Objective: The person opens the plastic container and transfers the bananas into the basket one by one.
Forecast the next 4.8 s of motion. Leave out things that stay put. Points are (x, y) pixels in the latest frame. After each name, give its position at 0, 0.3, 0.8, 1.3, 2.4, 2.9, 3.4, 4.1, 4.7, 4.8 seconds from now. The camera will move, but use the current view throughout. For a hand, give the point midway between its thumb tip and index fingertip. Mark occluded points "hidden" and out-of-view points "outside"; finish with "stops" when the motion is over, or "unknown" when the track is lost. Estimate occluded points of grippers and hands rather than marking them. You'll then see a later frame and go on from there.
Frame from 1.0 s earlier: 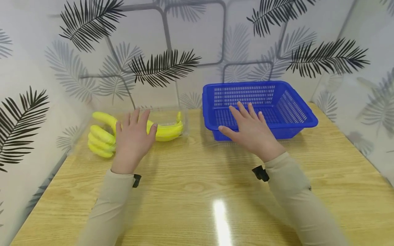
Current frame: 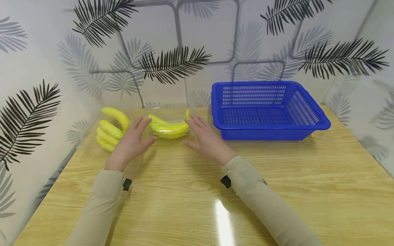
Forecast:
clear plastic clamshell container: (169, 122) (168, 121) (171, 123) (176, 128) (175, 128) (174, 129) (173, 130) (172, 128) stops
yellow banana bunch: (169, 129) (168, 129) (171, 131) (173, 138) stops
left hand: (158, 128) (157, 128) (158, 132) (158, 138) (148, 134) stops
right hand: (187, 130) (191, 128) (193, 133) (196, 141) (193, 133) (195, 134) (197, 134) (201, 123) (198, 114) (197, 117)

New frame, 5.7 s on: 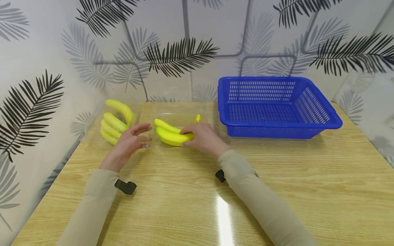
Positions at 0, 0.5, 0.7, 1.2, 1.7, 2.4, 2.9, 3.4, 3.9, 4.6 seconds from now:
yellow banana bunch: (176, 136) (176, 136) (176, 135) (174, 126) (195, 110) (250, 97) (264, 103) (265, 113) (263, 115) (260, 116)
right hand: (183, 139) (183, 138) (184, 137) (184, 130) (204, 115) (250, 101) (263, 106) (263, 113) stops

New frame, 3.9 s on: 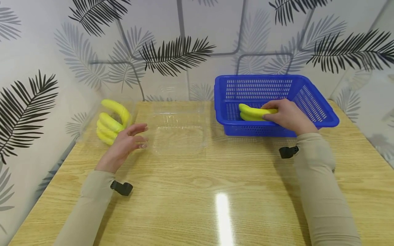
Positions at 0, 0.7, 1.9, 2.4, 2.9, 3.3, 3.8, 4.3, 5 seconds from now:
clear plastic clamshell container: (110, 123) (110, 123) (110, 123) (110, 123) (110, 124) (110, 129) (110, 132) (109, 134) (113, 132)
yellow banana bunch: (119, 109) (119, 109) (119, 109) (119, 109) (119, 109) (118, 114) (119, 117) (119, 118) (124, 117)
yellow banana bunch: (109, 128) (109, 128) (109, 128) (109, 128) (109, 131) (107, 136) (107, 140) (107, 142) (111, 139)
left hand: (151, 131) (151, 131) (144, 121) (110, 114) (100, 121) (97, 126) (97, 131) (97, 132) (98, 126)
right hand: (258, 114) (260, 114) (214, 111) (189, 118) (173, 120) (161, 126) (142, 136) (132, 142) (132, 149)

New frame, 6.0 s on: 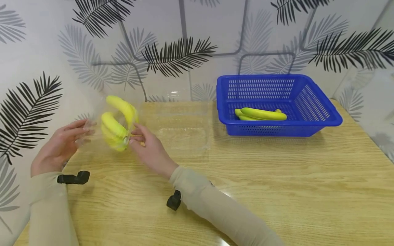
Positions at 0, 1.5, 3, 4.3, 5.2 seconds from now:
clear plastic clamshell container: (116, 124) (217, 132) (250, 170) (252, 164) (253, 170)
yellow banana bunch: (125, 107) (224, 110) (255, 148) (267, 150) (267, 150)
yellow banana bunch: (114, 132) (220, 144) (253, 180) (261, 181) (261, 181)
left hand: (99, 124) (186, 126) (218, 157) (224, 164) (223, 165)
right hand: (138, 130) (243, 115) (270, 147) (228, 178) (245, 168)

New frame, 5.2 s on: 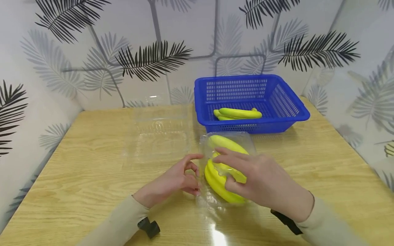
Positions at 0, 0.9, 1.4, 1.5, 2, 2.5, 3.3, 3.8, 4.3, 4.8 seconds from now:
clear plastic clamshell container: (230, 167) (247, 169) stops
yellow banana bunch: (230, 145) (230, 145) (230, 145) (230, 145) (230, 145) (230, 145) (234, 146) (238, 136) (251, 115) (253, 88)
right hand: (220, 166) (302, 136) (311, 129) (318, 128) (321, 122) (269, 132) (230, 147) (235, 137) (249, 118) (249, 92)

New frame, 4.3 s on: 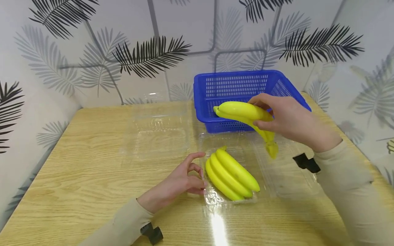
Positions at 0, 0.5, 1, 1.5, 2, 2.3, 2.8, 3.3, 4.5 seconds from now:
yellow banana bunch: (249, 114) (253, 85) (248, 97) (244, 100) stops
yellow banana bunch: (230, 176) (230, 176) (230, 176) (230, 176) (230, 176) (230, 176) (230, 175) (231, 166) (237, 106)
right hand: (249, 116) (249, 89) (244, 100) (241, 102) (238, 102) (232, 119) (226, 162) (227, 155) (235, 105)

